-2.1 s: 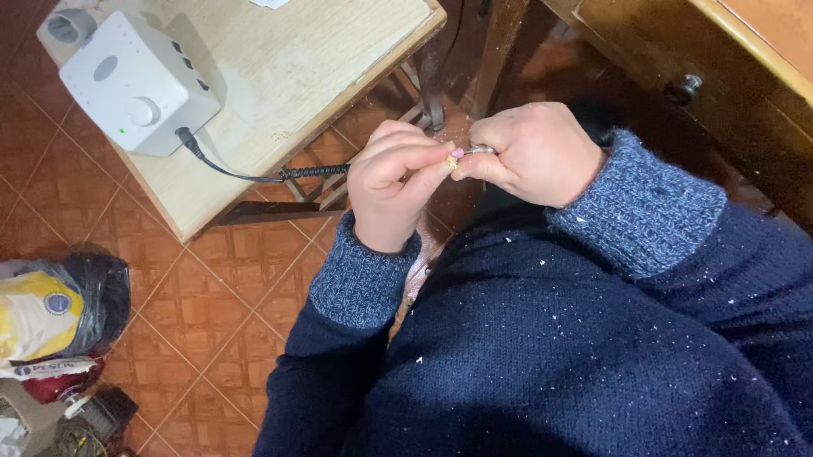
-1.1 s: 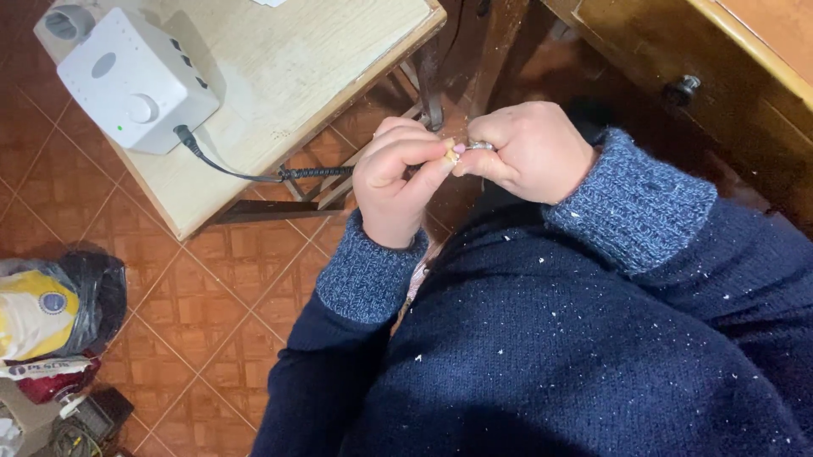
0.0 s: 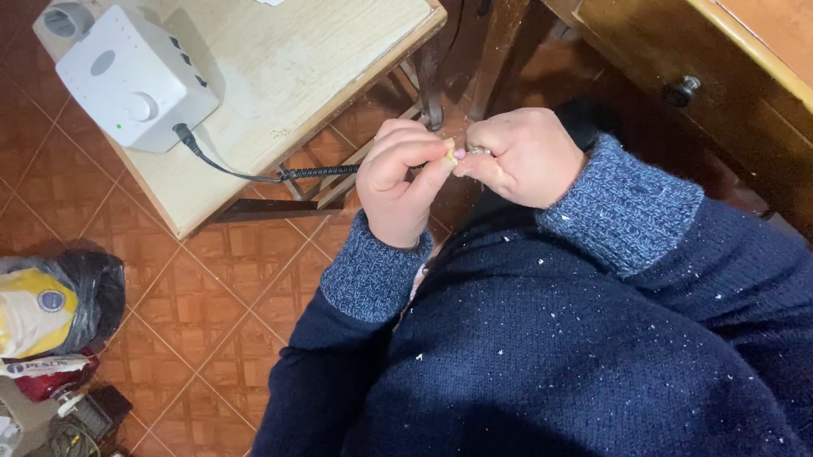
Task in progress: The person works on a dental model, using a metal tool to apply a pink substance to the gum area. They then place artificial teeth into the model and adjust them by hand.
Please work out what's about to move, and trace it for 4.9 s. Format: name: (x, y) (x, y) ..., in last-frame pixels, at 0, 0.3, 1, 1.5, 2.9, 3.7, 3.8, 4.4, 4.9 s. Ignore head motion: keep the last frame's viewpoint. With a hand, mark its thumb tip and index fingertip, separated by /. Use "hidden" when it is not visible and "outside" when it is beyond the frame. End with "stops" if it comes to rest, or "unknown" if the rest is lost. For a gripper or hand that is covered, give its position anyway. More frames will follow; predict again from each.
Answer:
dark grey rotary handpiece with pink bur: (483, 150) (508, 126) (510, 145) (505, 96) (393, 60) (244, 84) stops
small ivory artificial tooth: (451, 155) (448, 145) (456, 156) (431, 148) hidden hidden hidden (631, 113) hidden
left hand: (454, 154)/(443, 150) (447, 149)/(437, 139) (449, 157)/(455, 136) (432, 148)/(424, 140) (416, 147)/(412, 142) (505, 208)/(501, 204) (438, 162)/(432, 155) (625, 118)/(629, 106) outside
right hand: (456, 167)/(476, 158) (467, 138)/(463, 146) (464, 148)/(461, 152) (488, 130)/(516, 91) (416, 50)/outside (440, 103)/(440, 101) (458, 94)/(456, 92) (601, 227)/(598, 224) (751, 311)/(763, 293)

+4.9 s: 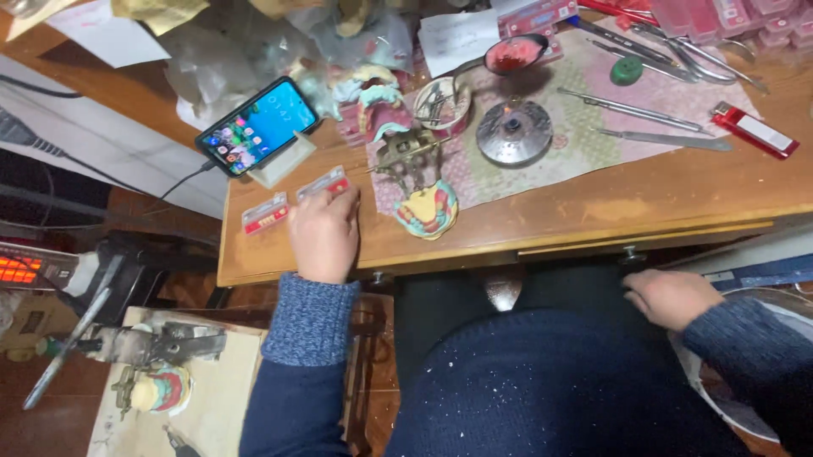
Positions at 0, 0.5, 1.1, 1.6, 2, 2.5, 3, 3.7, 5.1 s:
brass articulator with upper and lower dental casts: (413, 175) (413, 175) (422, 164) (431, 163) (441, 184) (449, 205) stops
slim metal wax spatula: (642, 113) (642, 113) (613, 137) (591, 155) (636, 47) (621, 26) (605, 24) (618, 47) (627, 98)
left hand: (356, 204)/(355, 194) (386, 140)/(352, 105) (395, 123)/(384, 101) (412, 119)/(402, 104) (431, 119)/(431, 110) (460, 139)/(467, 126) stops
right hand: (629, 297)/(625, 279) (665, 146)/(673, 143) (678, 134)/(671, 126) (578, 176)/(564, 155) (688, 42)/(647, 51) (661, 25)/(639, 33) (656, 17)/(633, 29) (669, 39)/(642, 56) (679, 93)/(646, 100)

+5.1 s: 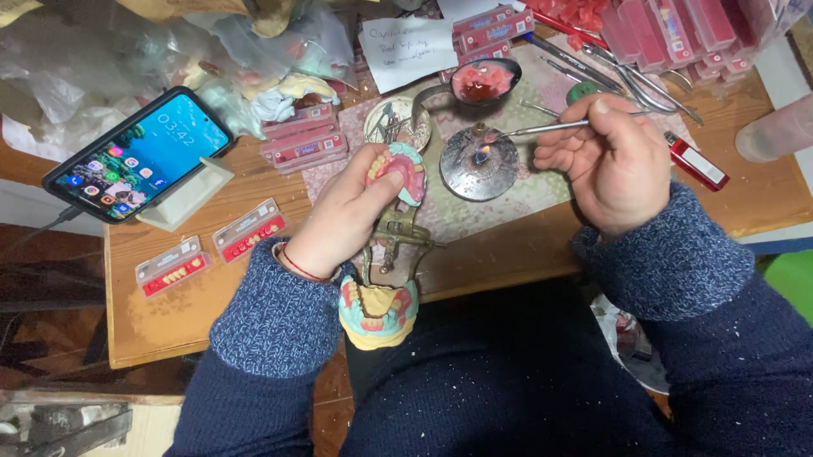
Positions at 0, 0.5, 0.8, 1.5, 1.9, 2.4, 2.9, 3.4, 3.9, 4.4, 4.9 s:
brass articulator with upper and lower dental casts: (391, 241) (383, 264) (380, 272) (384, 272) (390, 262) (395, 276) (394, 276) (393, 277) (392, 260) (399, 237) (396, 222)
slim metal wax spatula: (574, 124) (526, 168) (510, 184) (513, 188) (513, 186) (519, 187) (522, 187) (537, 182) (571, 142) stops
left hand: (399, 176)/(400, 159) (401, 188)/(413, 175) (400, 197)/(419, 179) (402, 199)/(411, 173) (400, 191)/(394, 165) (414, 206)/(422, 177) (416, 206)/(431, 174) (416, 203)/(431, 174) (397, 187)/(404, 160) (389, 170)/(394, 149) (374, 161)/(377, 138)
right hand: (606, 104)/(576, 112) (571, 144)/(540, 160) (547, 178)/(523, 186) (546, 183)/(526, 190) (535, 186)/(518, 187) (544, 178)/(526, 184) (560, 167)/(536, 182) (565, 160)/(541, 180) (612, 118)/(580, 143) (603, 116)/(577, 130) (605, 114)/(577, 134)

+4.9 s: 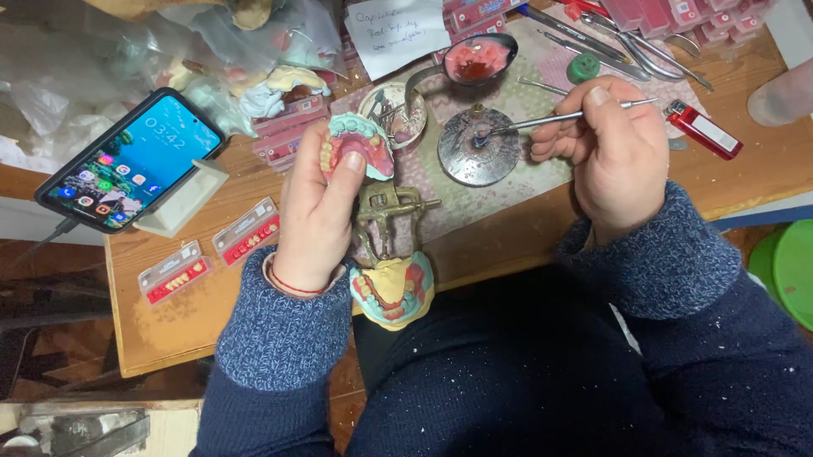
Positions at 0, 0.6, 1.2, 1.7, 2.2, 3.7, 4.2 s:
small ivory artificial tooth: hidden hidden hidden hidden (279, 249) (292, 196) (282, 205)
brass articulator with upper and lower dental casts: (384, 216) (383, 218) (375, 208) (235, 273) (170, 343) (329, 234) (336, 240)
slim metal wax spatula: (568, 117) (586, 58) (627, 49) (551, 142) (541, 151) stops
left hand: (357, 154)/(359, 130) (354, 155)/(354, 131) (338, 149)/(336, 125) (152, 266)/(147, 243) (91, 357)/(74, 335) (268, 221)/(260, 196) (279, 229)/(270, 202)
right hand: (599, 89)/(569, 112) (622, 37)/(591, 51) (662, 33)/(629, 33) (557, 146)/(550, 135) (322, 252)/(321, 244) (316, 191)/(306, 173) (305, 199)/(289, 180)

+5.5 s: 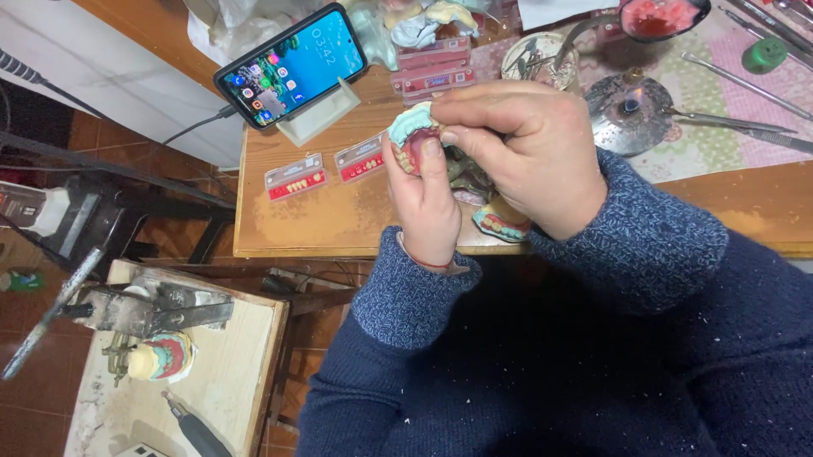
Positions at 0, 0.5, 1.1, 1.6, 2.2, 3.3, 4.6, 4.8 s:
brass articulator with upper and lower dental casts: (464, 175) (466, 178) (467, 181) (466, 184) (462, 184) (461, 187) (474, 177) (486, 182)
left hand: (431, 144)/(417, 116) (434, 142)/(418, 118) (430, 140)/(419, 117) (434, 145)/(420, 119) (432, 145)/(417, 121) (429, 143)/(420, 119) (424, 133)/(427, 111) (447, 140)/(441, 116)
right hand: (451, 132)/(441, 109) (454, 133)/(447, 107) (455, 124)/(450, 110) (459, 124)/(460, 122) (460, 131)/(454, 125) (442, 138)/(442, 112) (524, 244)/(523, 155) (513, 263)/(538, 131)

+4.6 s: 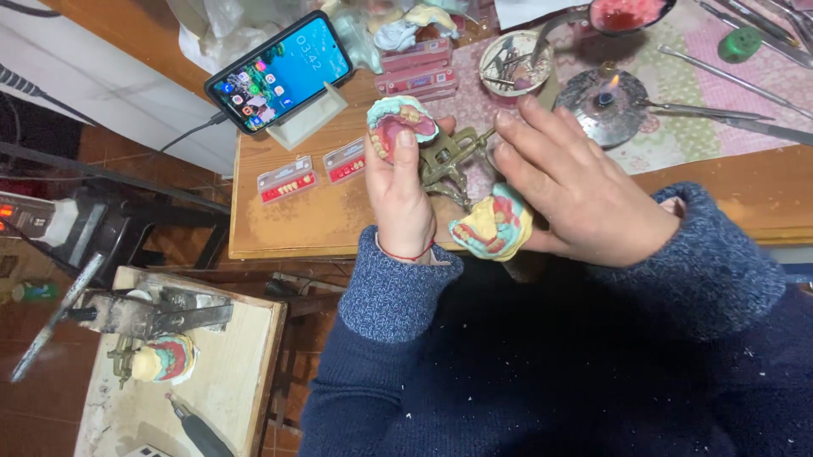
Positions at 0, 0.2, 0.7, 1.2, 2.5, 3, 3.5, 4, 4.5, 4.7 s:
brass articulator with upper and lower dental casts: (455, 171) (466, 176) (478, 182) (506, 190) (501, 188) (501, 190) (472, 180) (492, 157) (485, 160) (486, 162)
translucent plastic bottle with nozzle: hidden hidden hidden hidden hidden hidden hidden outside (610, 168) (580, 165)
left hand: (405, 131)/(408, 110) (428, 137)/(422, 114) (432, 140)/(455, 101) (465, 196)/(490, 154) (525, 236)/(486, 140) (526, 244)/(485, 141) (496, 217)/(441, 147) (474, 197)/(463, 96) (433, 156)/(470, 107) (435, 149)/(479, 108)
right hand: (508, 235)/(497, 147) (497, 254)/(506, 123) (500, 281)/(496, 124) (504, 256)/(519, 136) (512, 241)/(521, 179) (512, 238)/(536, 172) (542, 207)/(576, 142) outside (593, 210)/(633, 123) (556, 209)/(587, 126)

